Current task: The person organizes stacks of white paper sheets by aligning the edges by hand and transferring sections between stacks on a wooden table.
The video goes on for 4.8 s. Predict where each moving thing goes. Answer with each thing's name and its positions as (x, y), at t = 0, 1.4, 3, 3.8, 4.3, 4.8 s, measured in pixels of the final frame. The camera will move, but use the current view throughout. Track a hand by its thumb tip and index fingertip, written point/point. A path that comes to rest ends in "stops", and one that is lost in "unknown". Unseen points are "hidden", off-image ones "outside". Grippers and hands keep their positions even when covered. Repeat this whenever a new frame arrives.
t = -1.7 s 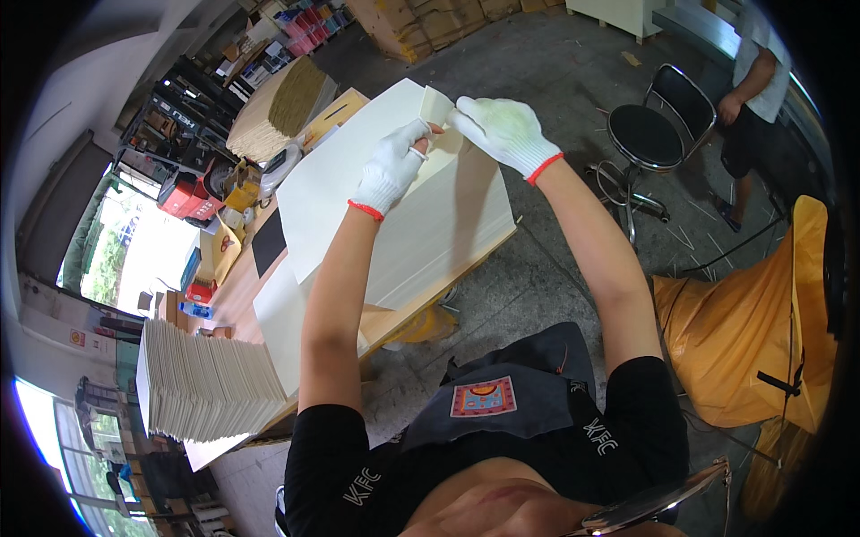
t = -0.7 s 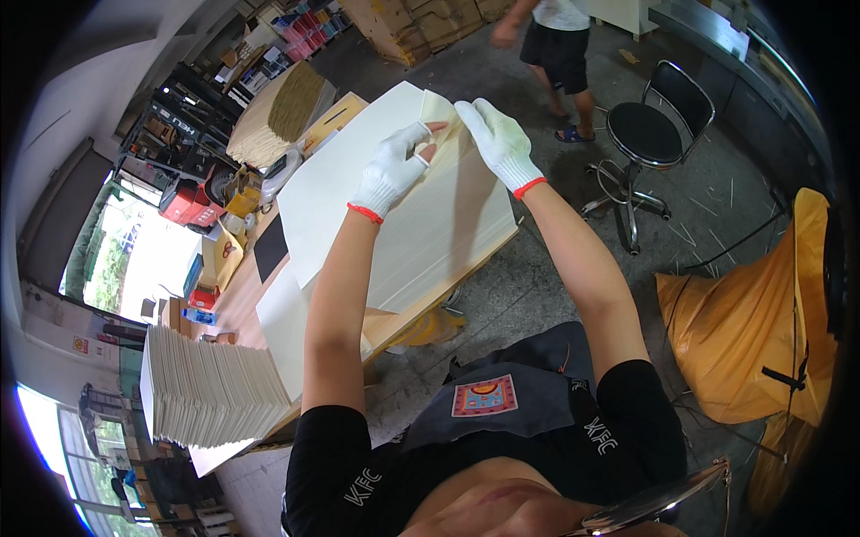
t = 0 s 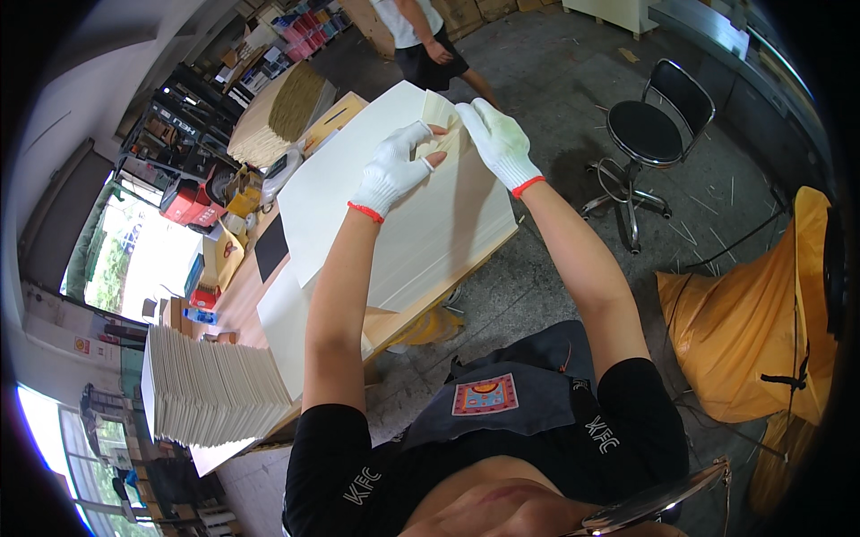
batch of white paper sheets: (352, 179) (354, 176) (353, 192) (226, 268) (247, 306) (289, 320)
left hand: (441, 158)/(439, 134) (443, 159)/(439, 137) (254, 142)/(243, 138) (183, 297)/(187, 280) (230, 320)/(214, 316) (290, 369)/(282, 361)
right hand: (462, 107)/(471, 121) (459, 110)/(471, 122) (441, 198)/(421, 155) (321, 295)/(290, 250) (263, 302)/(242, 280) (313, 311)/(329, 284)

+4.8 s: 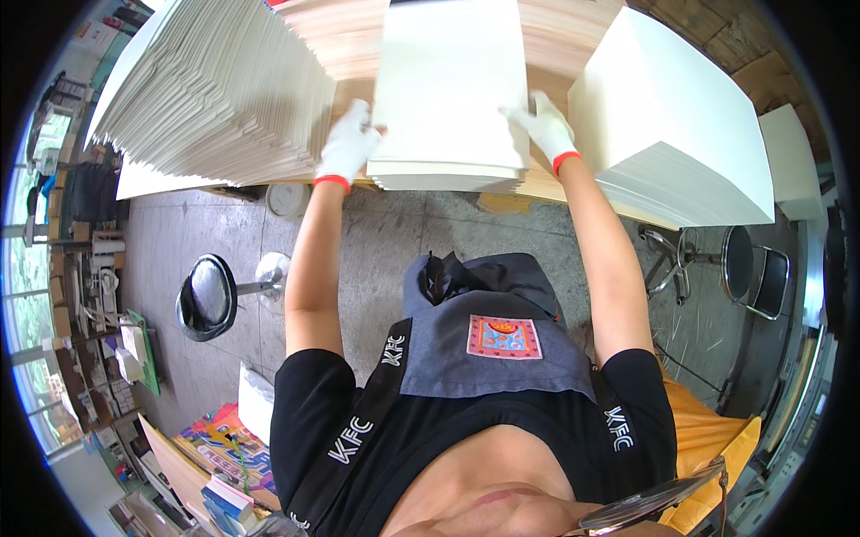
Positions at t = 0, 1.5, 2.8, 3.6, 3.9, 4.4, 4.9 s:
batch of white paper sheets: (450, 81) (450, 99) (449, 98) (503, 83) stops
batch of white paper sheets: (672, 97) (672, 97) (672, 97) (672, 97) (672, 97) (673, 78) (676, 83)
left hand: (380, 129)/(372, 112) (376, 174)/(367, 162) (377, 178)/(373, 158) (515, 142)/(540, 109) (730, 174)/(743, 165) (730, 153)/(736, 147) (744, 168)/(747, 162)
right hand: (503, 102)/(524, 92) (516, 182)/(498, 150) (513, 184)/(501, 149) (675, 208)/(687, 183) (766, 190)/(756, 201) (762, 165)/(757, 168) (778, 182)/(760, 180)

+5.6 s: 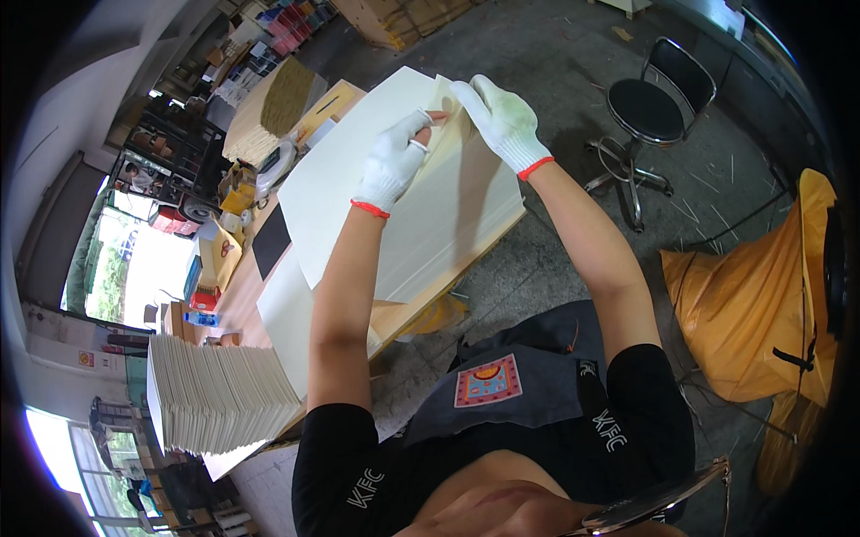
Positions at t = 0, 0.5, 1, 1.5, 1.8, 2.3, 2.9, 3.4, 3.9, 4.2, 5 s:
right hand: (458, 89)/(473, 104) (458, 89)/(472, 104) (459, 89)/(470, 102) (455, 90)/(473, 103) (456, 90)/(473, 103) (457, 90)/(472, 102) (456, 91)/(471, 101) (455, 91)/(471, 102) (454, 93)/(470, 100) (473, 113)/(498, 112) (465, 91)/(477, 106)

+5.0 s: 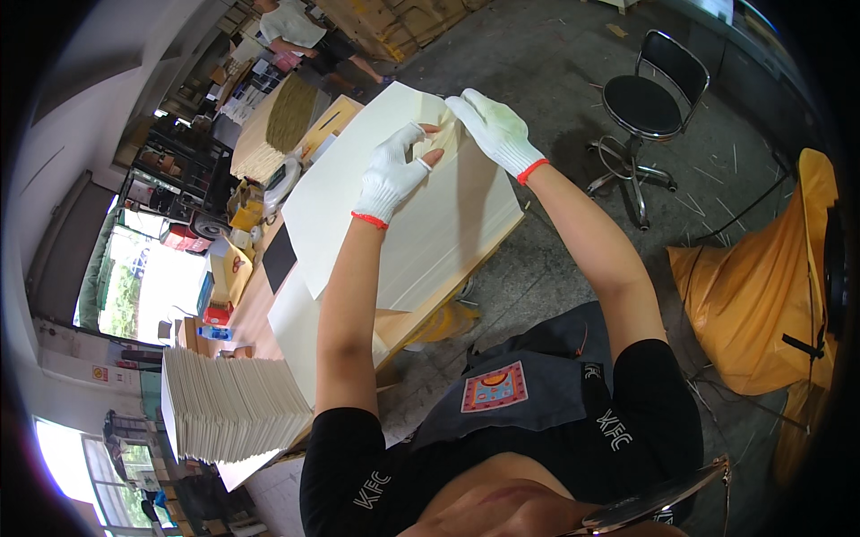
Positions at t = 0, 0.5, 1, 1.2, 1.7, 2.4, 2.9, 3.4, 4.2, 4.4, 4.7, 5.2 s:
left hand: (438, 154)/(431, 133) (425, 145)/(429, 126) (434, 150)/(433, 133) (428, 146)/(430, 131) (432, 151)/(434, 134) (432, 150)/(434, 134) (439, 156)/(432, 136) (435, 153)/(433, 139) (422, 145)/(434, 134) (422, 146)/(431, 138) (425, 144)/(432, 137) (439, 154)/(433, 136)
right hand: (451, 101)/(466, 114) (448, 104)/(462, 114) (448, 105)/(460, 110) (449, 104)/(462, 112) (448, 104)/(463, 114) (446, 105)/(462, 116) (447, 105)/(464, 115) (446, 107)/(462, 115) (448, 110)/(466, 116) (463, 121)/(484, 120) (449, 114)/(466, 114) (454, 105)/(466, 118)

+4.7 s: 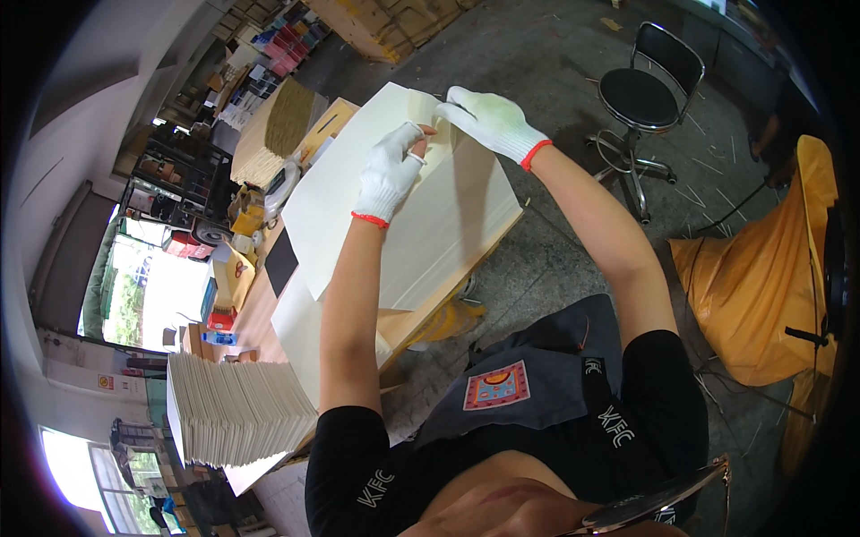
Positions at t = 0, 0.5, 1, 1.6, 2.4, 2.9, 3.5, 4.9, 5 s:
batch of white paper sheets: (352, 179) (352, 179) (352, 179) (351, 178) (353, 178) (353, 178) (357, 177) (215, 309) (210, 336)
left hand: (422, 143)/(428, 136) (436, 152)/(430, 135) (437, 154)/(431, 134) (425, 151)/(434, 132) (431, 147)/(433, 130) (436, 155)/(432, 136) (426, 160)/(415, 107) (197, 337)/(197, 318) (199, 347)/(198, 327)
right hand: (444, 112)/(462, 112) (449, 103)/(462, 116) (450, 104)/(462, 117) (444, 106)/(462, 119) (447, 104)/(461, 117) (449, 106)/(463, 117) (453, 194)/(440, 147) (295, 338)/(255, 292) (279, 329)/(247, 310)

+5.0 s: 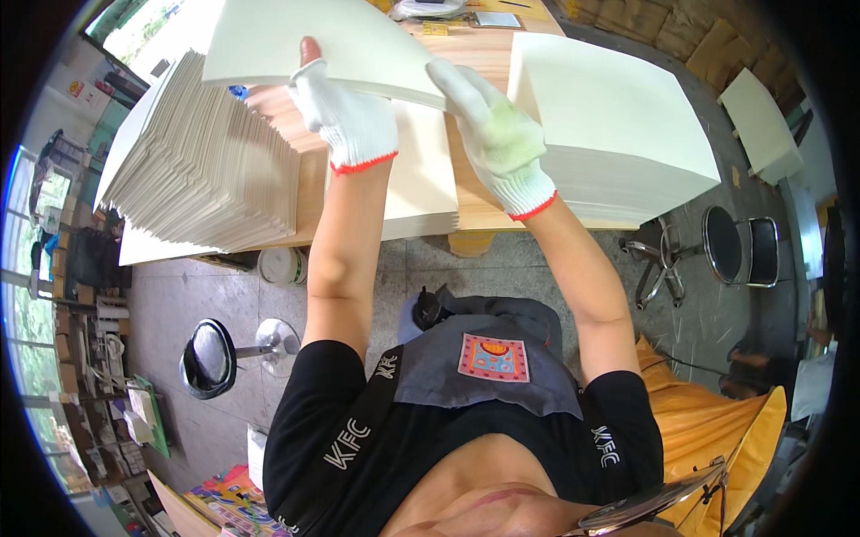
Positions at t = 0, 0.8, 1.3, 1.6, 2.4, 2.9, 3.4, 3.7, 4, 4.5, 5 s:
batch of white paper sheets: (329, 40) (377, 147) (381, 150) (384, 150) (384, 151) (385, 150) (388, 150) (400, 137) stops
batch of white paper sheets: (611, 97) (611, 97) (611, 97) (611, 97) (611, 97) (611, 97) (611, 97) (611, 97) (611, 97) (572, 83) (577, 85)
left hand: (314, 36)/(320, 19) (340, 217)/(328, 192) (337, 230)/(335, 206) (336, 229)/(334, 206) (335, 231)/(332, 204) (335, 231)/(332, 204) (330, 235)/(327, 204) (385, 184)/(388, 143) (590, 155)/(617, 132) (666, 138)/(676, 134) (672, 151)/(678, 137)
right hand: (449, 116)/(448, 61) (419, 185)/(442, 149) (440, 218)/(433, 180) (440, 217)/(433, 182) (448, 219)/(432, 183) (446, 218)/(431, 182) (440, 231)/(435, 186) (549, 220)/(556, 185) (721, 169)/(719, 178) (695, 133)/(695, 142) (716, 146)/(696, 149)

